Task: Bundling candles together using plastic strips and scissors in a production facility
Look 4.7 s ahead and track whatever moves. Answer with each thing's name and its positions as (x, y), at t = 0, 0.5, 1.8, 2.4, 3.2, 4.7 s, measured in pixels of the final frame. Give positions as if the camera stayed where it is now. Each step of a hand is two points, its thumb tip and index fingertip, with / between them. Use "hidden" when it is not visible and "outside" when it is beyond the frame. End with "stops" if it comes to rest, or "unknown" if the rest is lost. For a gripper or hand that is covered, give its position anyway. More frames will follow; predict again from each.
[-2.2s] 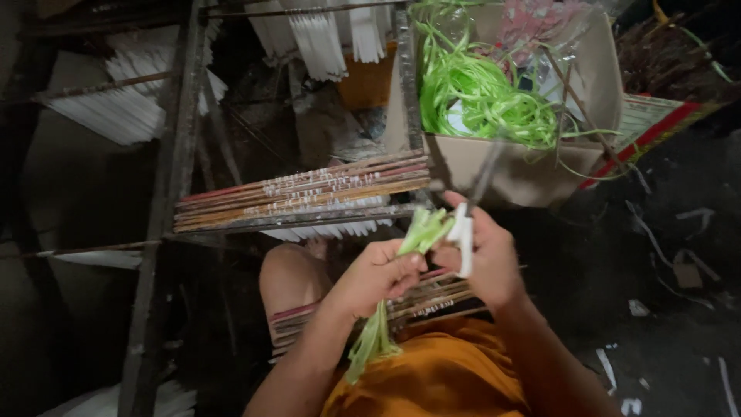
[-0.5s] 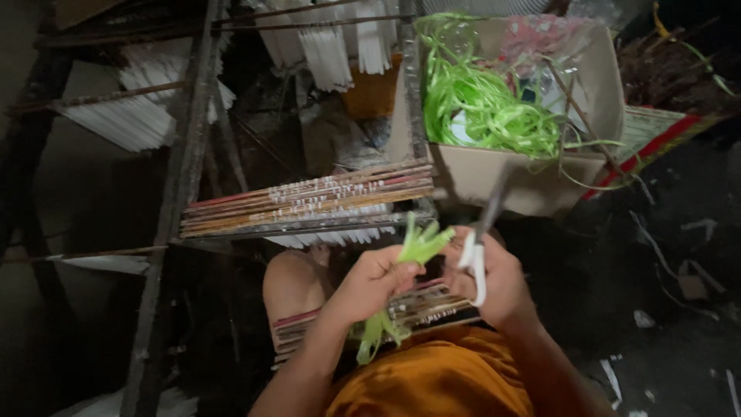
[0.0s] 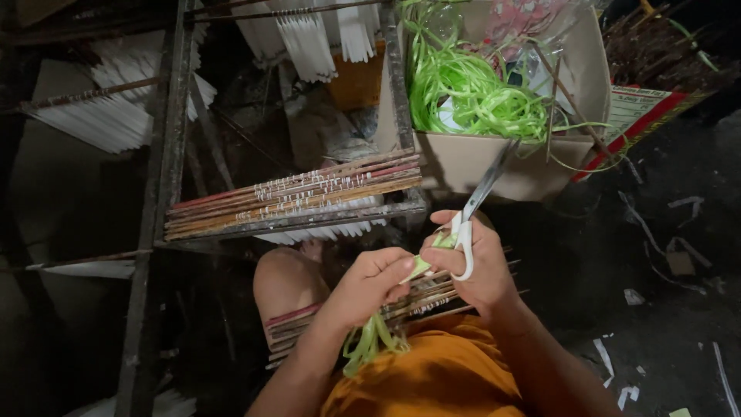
white-handled scissors: (470, 211) (452, 283) (461, 242) (493, 207) (483, 242) (420, 277)
bundle of green plastic strips: (396, 287) (359, 268) (367, 274) (391, 243) (366, 239) (367, 259)
left hand: (413, 262)/(419, 273) (376, 241)/(375, 261) (388, 253)/(391, 262) (381, 267)/(378, 245) (343, 204)/(358, 201) (362, 244)/(370, 207)
right hand: (420, 255)/(435, 218) (452, 329)/(427, 267) (434, 287)/(438, 255) (434, 241)/(454, 202) (448, 269)/(448, 276) (438, 339)/(393, 281)

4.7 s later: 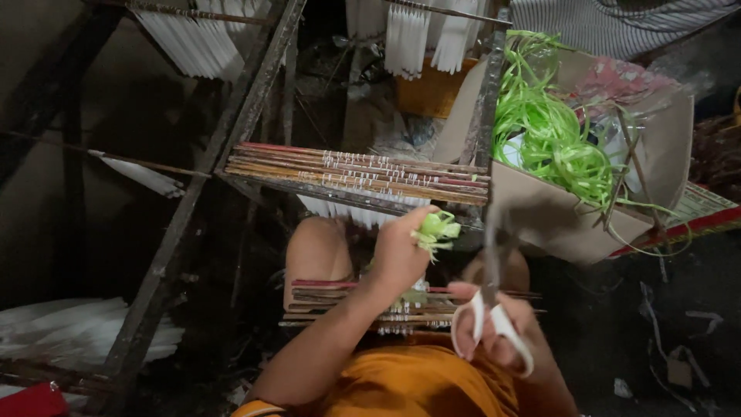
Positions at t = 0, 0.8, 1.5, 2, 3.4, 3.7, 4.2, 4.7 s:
white-handled scissors: (490, 292) (459, 308) (461, 304) (477, 291) (456, 305) (454, 306) (459, 302) (514, 268)
bundle of green plastic strips: (419, 257) (409, 255) (411, 261) (416, 269) (414, 260) (414, 262) (417, 274) (419, 267)
left hand: (418, 242)/(440, 210) (449, 244)/(456, 249) (447, 250)/(456, 256) (451, 265)/(451, 271) (414, 252)/(446, 226) (412, 250)/(444, 228) (419, 261)/(432, 271) (431, 268)/(439, 266)
right hand: (500, 357)/(453, 287) (464, 362)/(428, 319) (485, 359)/(429, 310) (467, 338)/(441, 292) (454, 336)/(422, 314) (461, 343)/(422, 319) (464, 326)/(428, 316) (460, 303)/(493, 255)

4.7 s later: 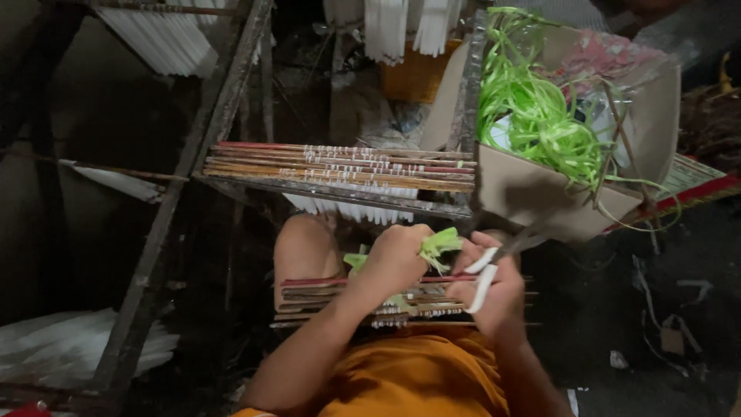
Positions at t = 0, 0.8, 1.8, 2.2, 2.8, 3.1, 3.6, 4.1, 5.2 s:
white-handled scissors: (500, 253) (490, 256) (471, 279) (475, 278) (473, 276) (444, 273) (440, 176) (396, 186) (431, 187)
bundle of green plastic strips: (405, 257) (412, 257) (410, 266) (404, 265) (344, 233) (229, 234) (177, 266) (246, 272) (365, 238)
left hand: (417, 257)/(425, 255) (432, 241)/(441, 242) (435, 251)/(451, 243) (430, 246)/(446, 235) (358, 216)/(364, 197) (156, 213)/(178, 191) (88, 254)/(107, 237) (200, 241)/(223, 229) (379, 250)/(387, 251)
right hand: (448, 291)/(479, 240) (459, 297)/(470, 257) (447, 321)/(444, 278) (454, 320)/(449, 277) (451, 316)/(462, 262) (436, 314)/(428, 267) (460, 198)/(465, 186) (418, 221)/(405, 194) (374, 238)/(377, 232)

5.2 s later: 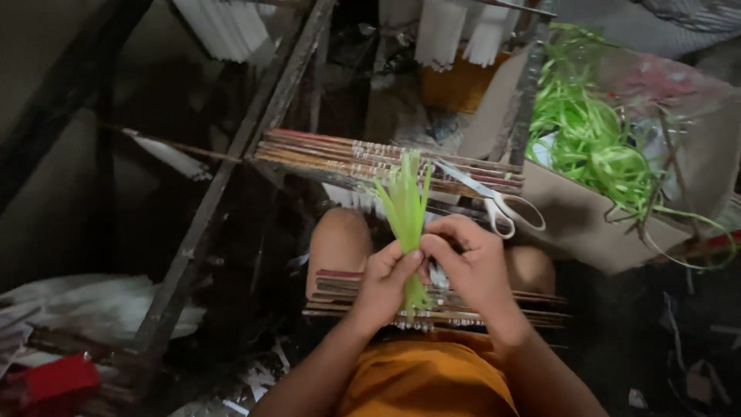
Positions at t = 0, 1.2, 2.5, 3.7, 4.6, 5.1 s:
bundle of green plastic strips: (409, 236) (436, 246) (412, 236) (431, 247) (422, 233) (431, 261)
left hand: (418, 250)/(425, 252) (431, 265)/(426, 272) (403, 230)/(408, 226) (434, 255)/(426, 230) (420, 244)/(413, 235) (434, 268)/(450, 260)
right hand: (421, 237)/(424, 232) (429, 250)/(428, 249) (434, 263)/(433, 261) (441, 258)/(436, 254) (437, 262)/(439, 245) (482, 231)/(475, 221)

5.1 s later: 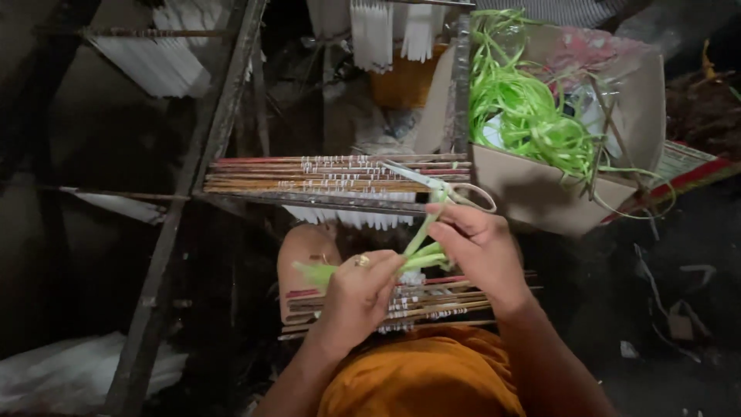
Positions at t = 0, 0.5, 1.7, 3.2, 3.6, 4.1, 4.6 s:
bundle of green plastic strips: (382, 266) (320, 225) (331, 178) stops
single pale green plastic strip: (424, 229) (535, 190) (425, 258) (427, 251) (430, 245) (427, 239) (438, 248)
left hand: (390, 271)/(404, 260) (337, 227)/(351, 216) (437, 243)/(438, 244) (428, 238)/(438, 250) (423, 236)/(433, 248) (424, 238)/(434, 251) (394, 219)/(406, 227)
right hand: (433, 226)/(425, 217) (608, 211)/(617, 208) (442, 235)/(459, 215) (439, 236)/(446, 206) (435, 236)/(444, 212) (437, 235)/(444, 210) (482, 234)/(481, 215)

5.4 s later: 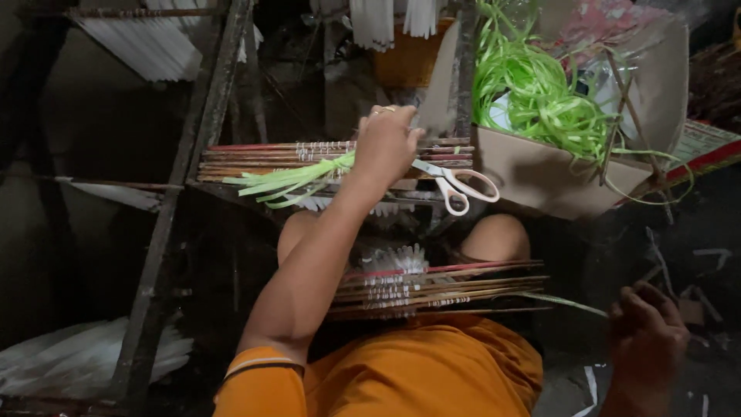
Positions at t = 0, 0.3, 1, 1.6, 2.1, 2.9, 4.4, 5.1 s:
single pale green plastic strip: (579, 306) (576, 296) (578, 298) (676, 309) (650, 325) (539, 302) (515, 330) (540, 319)
red stick: (417, 270) (417, 270) (422, 259) (439, 276) (403, 267) (330, 271) (350, 280) (306, 246)
bunch of white candles: (396, 259) (396, 259) (411, 261) (449, 296) (458, 286) (484, 265) (499, 275) (506, 288)
left hand: (419, 131)/(415, 113) (392, 175)/(382, 165) (399, 267)/(385, 271) (423, 283)/(413, 279) (449, 294)/(437, 289) (496, 279)/(503, 256) (488, 289)/(492, 279) (522, 314)/(493, 306)
right hand: (633, 305)/(633, 290) (611, 300)/(613, 284) (614, 272)/(620, 263) (674, 281)/(684, 276) (637, 279)/(640, 249) (522, 250)/(533, 222) (534, 289)/(540, 271) (528, 307)/(515, 304)

